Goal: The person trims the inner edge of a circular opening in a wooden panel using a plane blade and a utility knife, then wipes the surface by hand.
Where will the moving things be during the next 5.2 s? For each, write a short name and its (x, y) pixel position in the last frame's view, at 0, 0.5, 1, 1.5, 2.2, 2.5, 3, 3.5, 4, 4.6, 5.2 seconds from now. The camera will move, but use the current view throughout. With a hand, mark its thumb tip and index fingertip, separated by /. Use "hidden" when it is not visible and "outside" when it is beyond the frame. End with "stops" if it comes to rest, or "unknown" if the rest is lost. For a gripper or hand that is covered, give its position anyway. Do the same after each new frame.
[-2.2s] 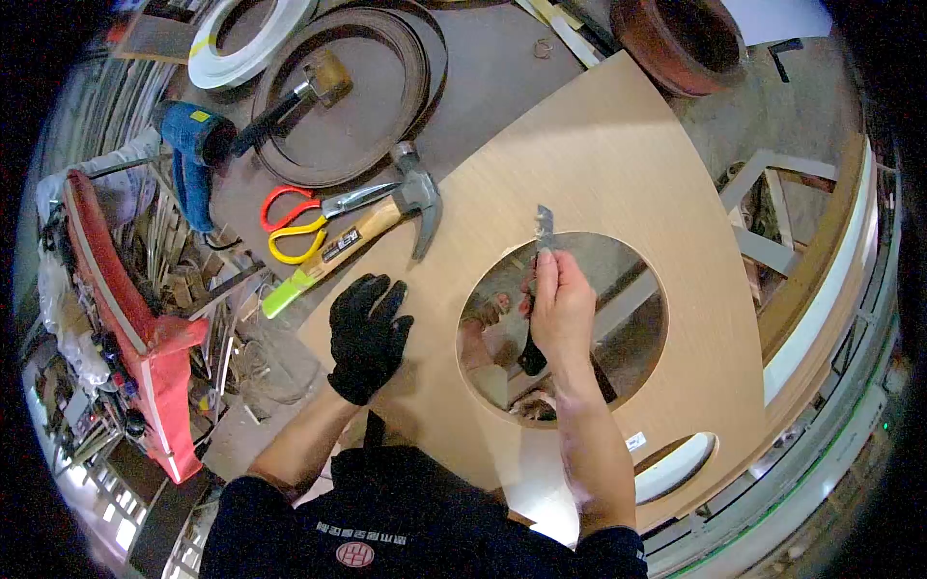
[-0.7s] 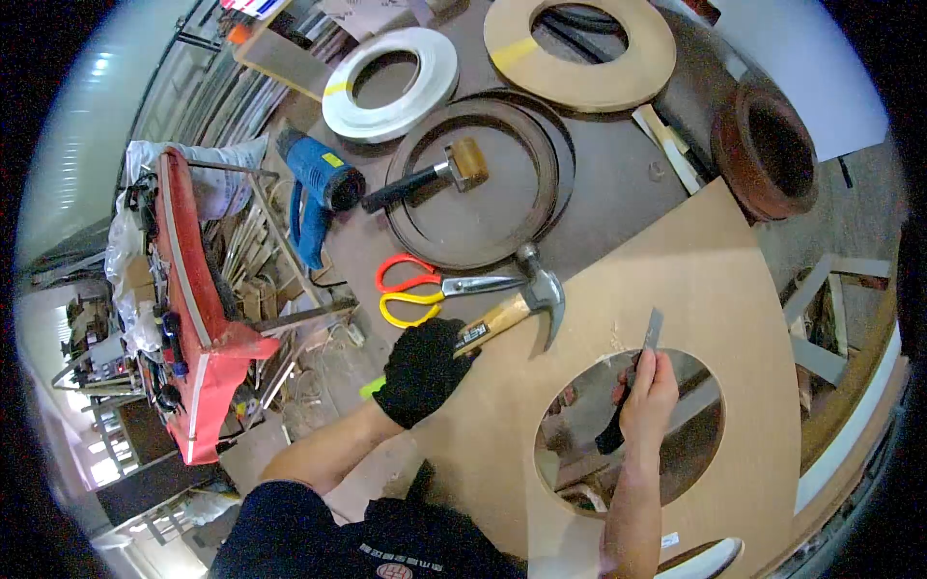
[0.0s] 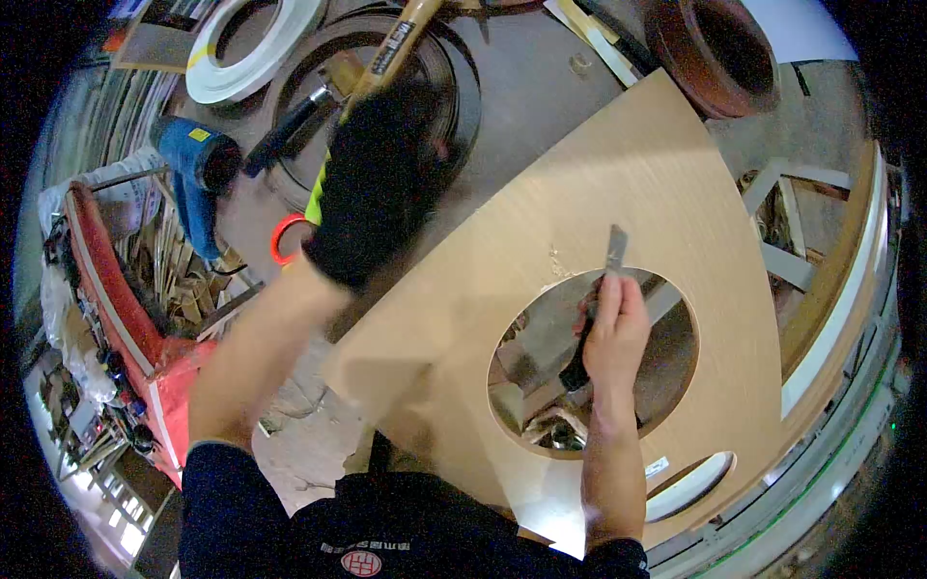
black utility knife: (598, 307) (586, 317) (565, 315) (562, 313) (581, 315) (564, 315) (556, 318) (564, 319) (528, 323) (502, 357) (538, 424)
claw hammer with green grip: (380, 75) (356, 102) stops
left hand: (439, 147)/(435, 104) (453, 307)/(465, 264) (453, 307)/(468, 264) (452, 308)/(464, 264) (450, 309)/(461, 263) (453, 308)/(464, 264) (451, 309)/(462, 265) (454, 307)/(463, 263) (456, 305)/(465, 262) (448, 301)/(454, 258) (534, 432)/(532, 390)
right hand: (606, 277)/(591, 292) (596, 288)/(586, 302) (574, 285)/(565, 299) (563, 289)/(555, 305) (587, 286)/(573, 299) (569, 287)/(560, 300) (569, 291)/(554, 305) (563, 292)/(553, 306) (529, 320)/(528, 330) (500, 359)/(506, 359) (544, 417)/(532, 420)

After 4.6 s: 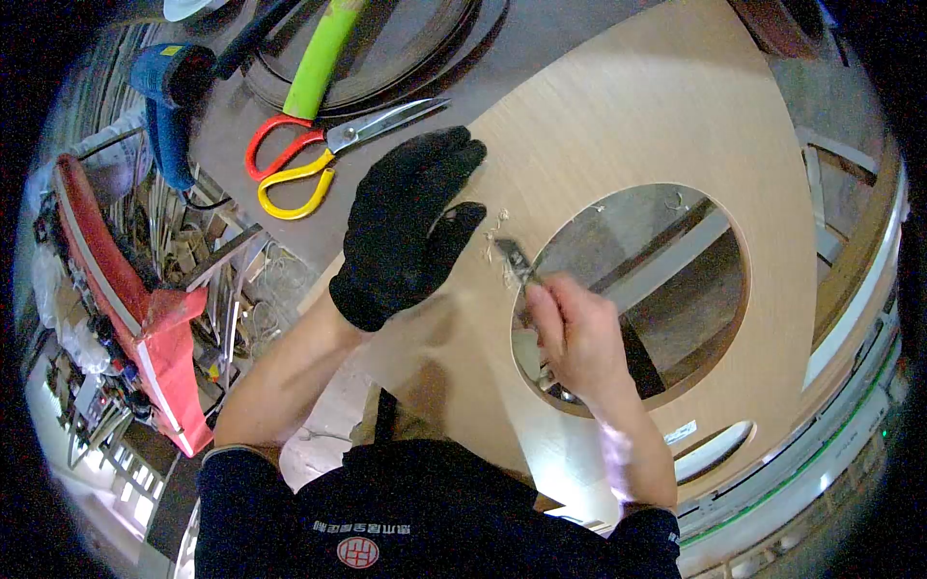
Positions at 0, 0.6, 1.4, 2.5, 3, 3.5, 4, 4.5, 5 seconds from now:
black utility knife: (533, 288) (573, 377) (671, 422) (647, 376) (388, 163) (391, 150) (389, 148) (413, 141) (423, 252)
left hand: (466, 213)/(477, 153) (573, 387)/(571, 332) (637, 262)/(617, 158) (618, 406)/(635, 367) (473, 232)/(458, 190) (473, 211)/(456, 174) (451, 219)/(452, 174) (430, 186)/(434, 154) (430, 257)/(430, 220)
right hand: (531, 290)/(537, 291) (583, 367)/(566, 371) (699, 407)/(677, 406) (706, 369)/(677, 359) (639, 335)/(665, 287) (568, 261)/(638, 182) (523, 308)/(573, 209) (571, 411)/(590, 387) (512, 463)/(520, 432)

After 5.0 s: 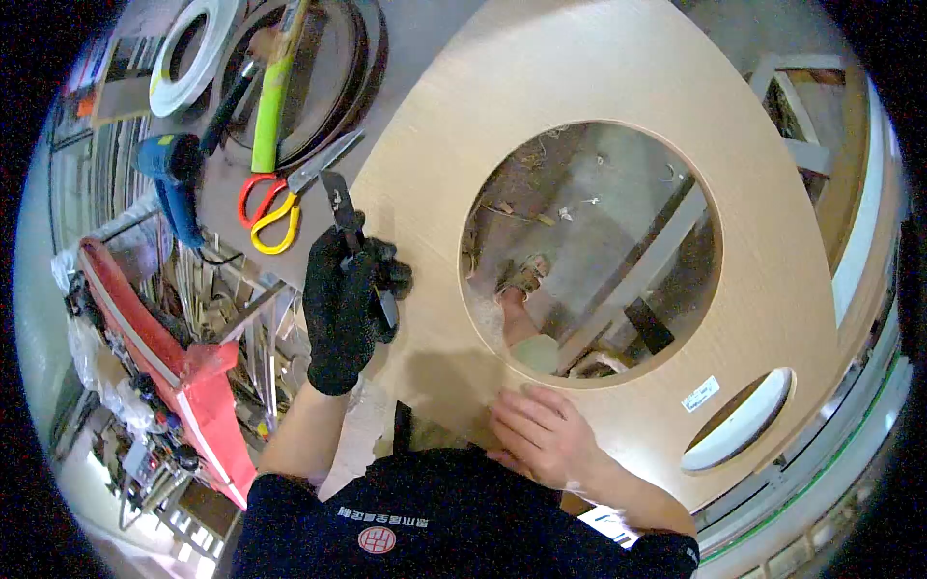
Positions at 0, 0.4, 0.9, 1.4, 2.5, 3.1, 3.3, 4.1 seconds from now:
black utility knife: (359, 249) (388, 289) (399, 294) (626, 164) (674, 271) (669, 308) (671, 279) (651, 330)
left hand: (361, 249)/(365, 224) (386, 281)/(391, 263) (400, 277)/(402, 263) (640, 153)/(647, 115) (682, 274)/(713, 264) (676, 320)/(709, 316) (678, 325)/(692, 313) (660, 374)/(637, 355)
right hand: (503, 447)/(497, 409) (479, 347)/(493, 324) (522, 336)/(537, 317) (759, 296)/(778, 283) (756, 294)/(782, 279) (756, 293)/(781, 280) (756, 292)/(781, 280) (720, 359)/(751, 351)

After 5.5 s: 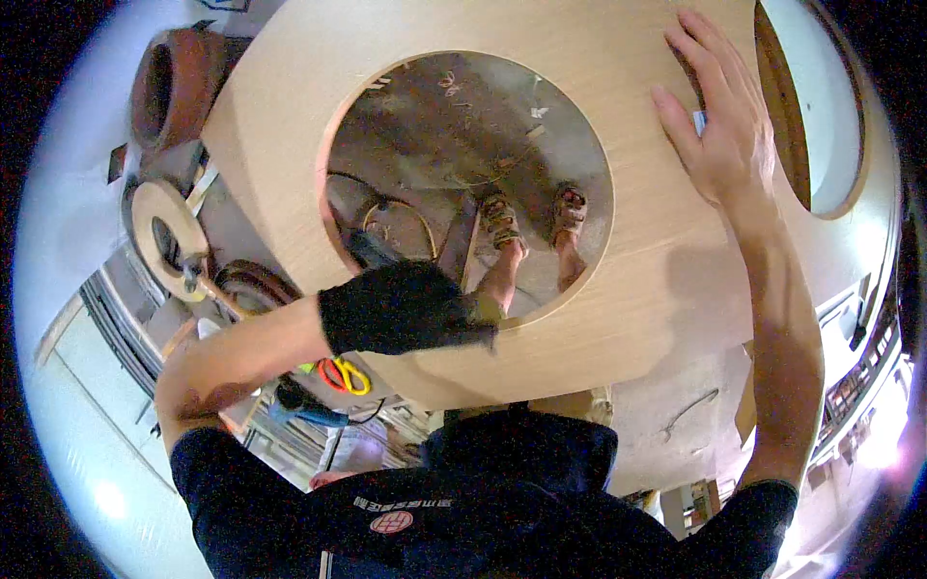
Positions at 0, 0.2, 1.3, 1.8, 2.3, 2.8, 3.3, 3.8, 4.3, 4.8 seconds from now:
black utility knife: (420, 289) (295, 300) (268, 69) (243, 192) (256, 221) (279, 246) (329, 345) (366, 358) (385, 361) (432, 359)
left hand: (454, 336)/(468, 308) (316, 289)/(338, 242) (340, 94)/(350, 76) (297, 199)/(308, 187) (309, 224)/(322, 207) (306, 245)/(319, 215) (350, 327)/(363, 299) (386, 343)/(393, 308) (396, 336)/(389, 301) (445, 349)/(428, 322)

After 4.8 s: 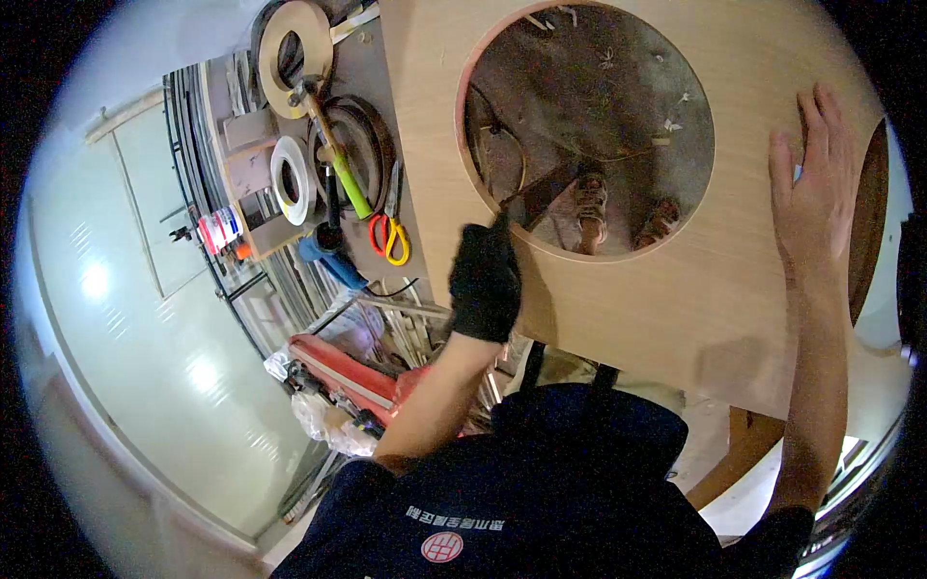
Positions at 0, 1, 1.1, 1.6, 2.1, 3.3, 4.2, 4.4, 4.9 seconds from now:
black utility knife: (488, 253) (386, 355) (379, 333) (368, 311) (369, 290) (348, 298) (366, 234) (373, 259) (373, 259)
wooden panel with two round holes: (702, 145) (702, 145) (702, 145) (702, 145) (702, 145) (702, 145) (702, 145) (737, 164) (756, 214)
left hand: (504, 250)/(503, 219) (415, 333)/(414, 316) (406, 324)/(407, 309) (397, 303)/(403, 289) (403, 282)/(407, 266) (376, 293)/(374, 273) (397, 228)/(376, 213) (416, 279)/(420, 258) (411, 324)/(389, 300)
right hand: (789, 127)/(806, 89) (435, 208)/(445, 151) (475, 261)/(474, 205) (439, 209)/(449, 145) (495, 265)/(506, 213) (425, 198)/(409, 135) (679, 395)/(673, 382) (713, 377)/(706, 347) (689, 480)/(700, 442)

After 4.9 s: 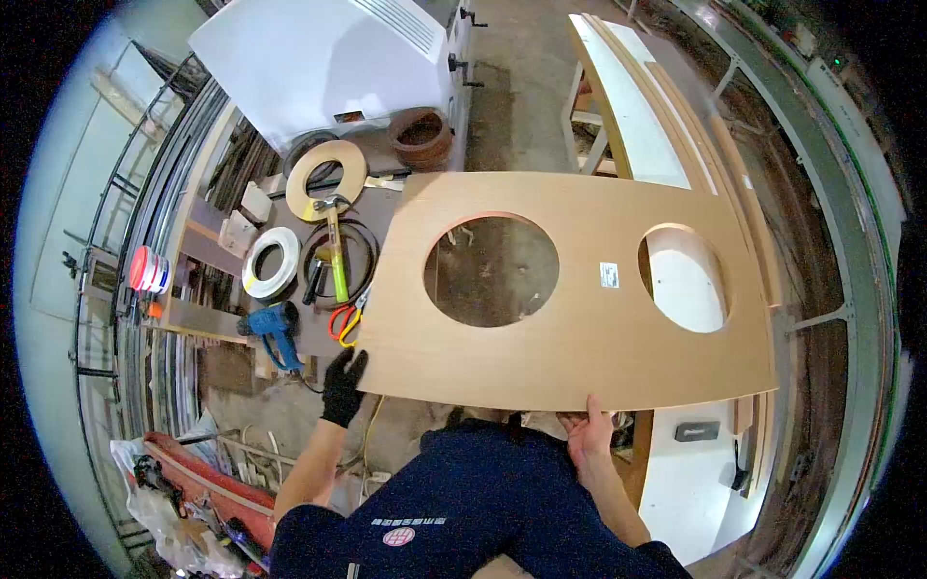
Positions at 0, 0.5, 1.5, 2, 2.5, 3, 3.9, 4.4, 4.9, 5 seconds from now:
wooden panel with two round holes: (572, 275) (589, 216) (612, 81) (592, 176) (579, 249) (571, 260) (570, 284) stops
left hand: (368, 374)/(358, 350) (278, 279)/(278, 266) (238, 124)/(224, 118) (366, 215)/(358, 210) (408, 250)/(397, 253) (408, 260)/(396, 265) (412, 300)/(393, 298) (406, 334)/(400, 337) (411, 359)/(402, 352) (440, 362)/(432, 353)
right hand: (595, 394)/(589, 386) (676, 271)/(669, 272) (649, 83)/(656, 86) (656, 142)/(656, 169) (631, 221)/(632, 231) (625, 231)/(633, 251) (621, 260)/(629, 279) (593, 278)/(615, 256) (659, 325)/(659, 325) (669, 372)/(669, 371)

